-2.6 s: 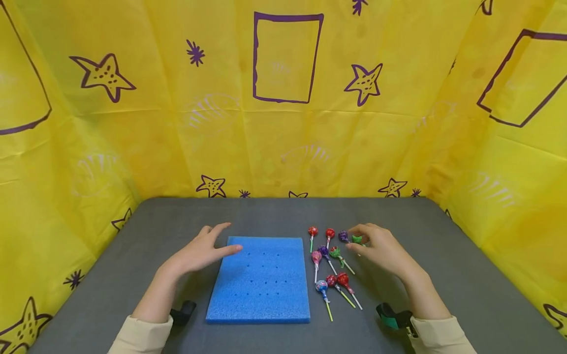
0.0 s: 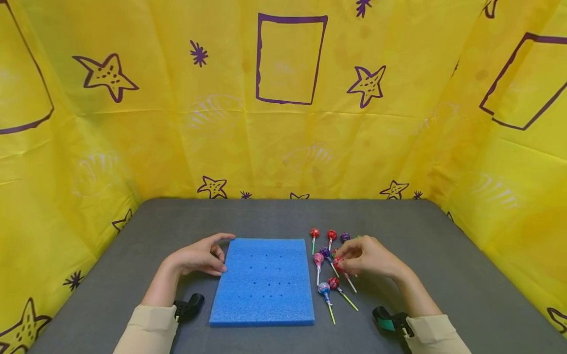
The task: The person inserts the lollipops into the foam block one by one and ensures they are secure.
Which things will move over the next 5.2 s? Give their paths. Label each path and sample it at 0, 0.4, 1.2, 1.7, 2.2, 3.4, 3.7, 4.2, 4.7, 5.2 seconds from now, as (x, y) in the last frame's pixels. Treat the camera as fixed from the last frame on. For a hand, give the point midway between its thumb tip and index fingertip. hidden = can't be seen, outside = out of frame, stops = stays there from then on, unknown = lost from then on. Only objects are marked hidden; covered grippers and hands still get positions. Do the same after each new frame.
red lollipop with white stick: (339, 265) (329, 252) (292, 233) (266, 228) (255, 233) (253, 240) (252, 240) (254, 240) stops
right hand: (335, 267) (326, 254) (288, 234) (261, 229) (250, 233) (247, 241) (246, 242) (249, 239) (255, 236) (277, 224)

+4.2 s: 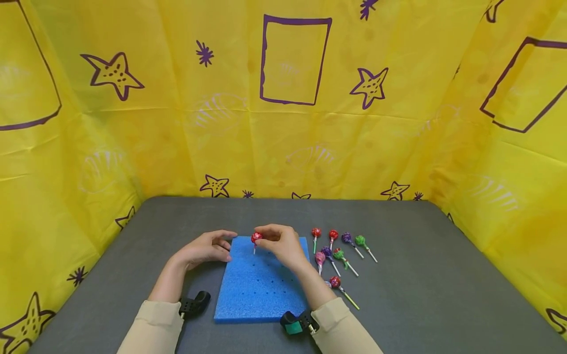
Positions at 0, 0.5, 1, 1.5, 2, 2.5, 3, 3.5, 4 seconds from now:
right hand: (251, 237) (257, 234) (280, 223) (311, 223) (333, 254) (334, 274) (333, 282) stops

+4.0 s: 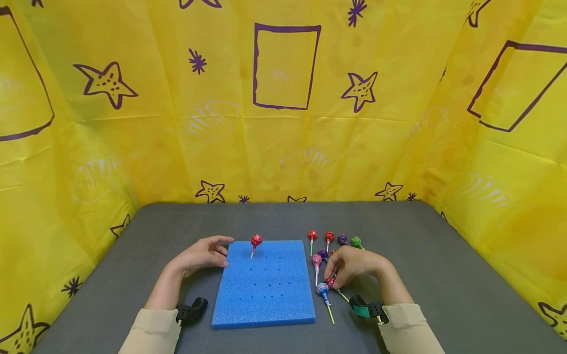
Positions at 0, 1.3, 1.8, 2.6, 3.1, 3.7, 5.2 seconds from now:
dark red lollipop with yellow-green stick: (332, 283) (322, 266) (315, 256) (298, 243) (282, 239) (272, 236) (268, 239)
right hand: (328, 287) (316, 270) (309, 259) (292, 246) (277, 241) (266, 237) (262, 241)

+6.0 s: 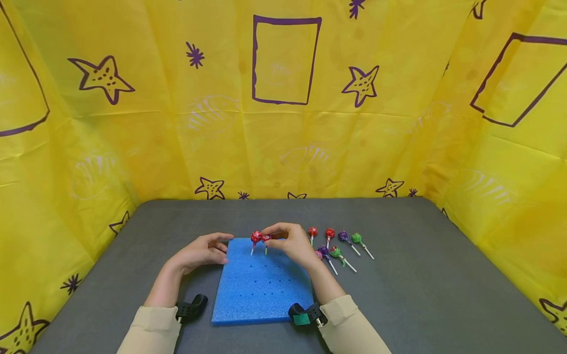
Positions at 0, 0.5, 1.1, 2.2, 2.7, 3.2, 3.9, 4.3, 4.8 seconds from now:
right hand: (259, 240) (259, 239) (262, 237) (296, 231) (314, 241) (320, 256) (320, 278) (318, 282) (318, 286)

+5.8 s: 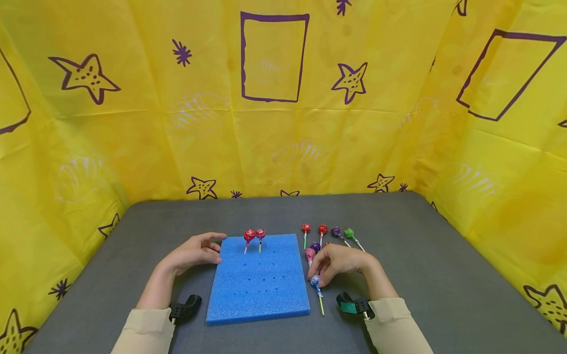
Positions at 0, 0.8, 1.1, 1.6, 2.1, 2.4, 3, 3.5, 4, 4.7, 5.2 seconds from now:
blue lollipop with yellow-green stick: (315, 280) (315, 275) (313, 268) (310, 258) (305, 247) (303, 241) (299, 232) (291, 227) (283, 228) (278, 231) (276, 233)
right hand: (312, 285) (311, 278) (308, 271) (304, 260) (299, 249) (297, 242) (293, 233) (284, 227) (277, 228) (272, 232) (270, 234)

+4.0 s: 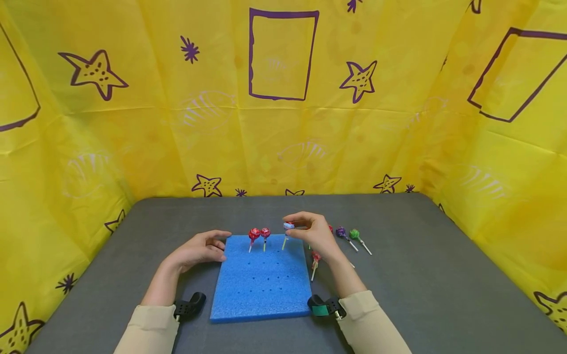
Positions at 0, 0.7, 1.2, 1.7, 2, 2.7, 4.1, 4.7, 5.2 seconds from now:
blue lollipop with yellow-green stick: (288, 227) (283, 230) (281, 233) (280, 234) stops
right hand: (282, 227) (277, 231) (275, 234) (273, 235) (273, 236) (273, 236) (280, 232) (297, 228) (315, 227)

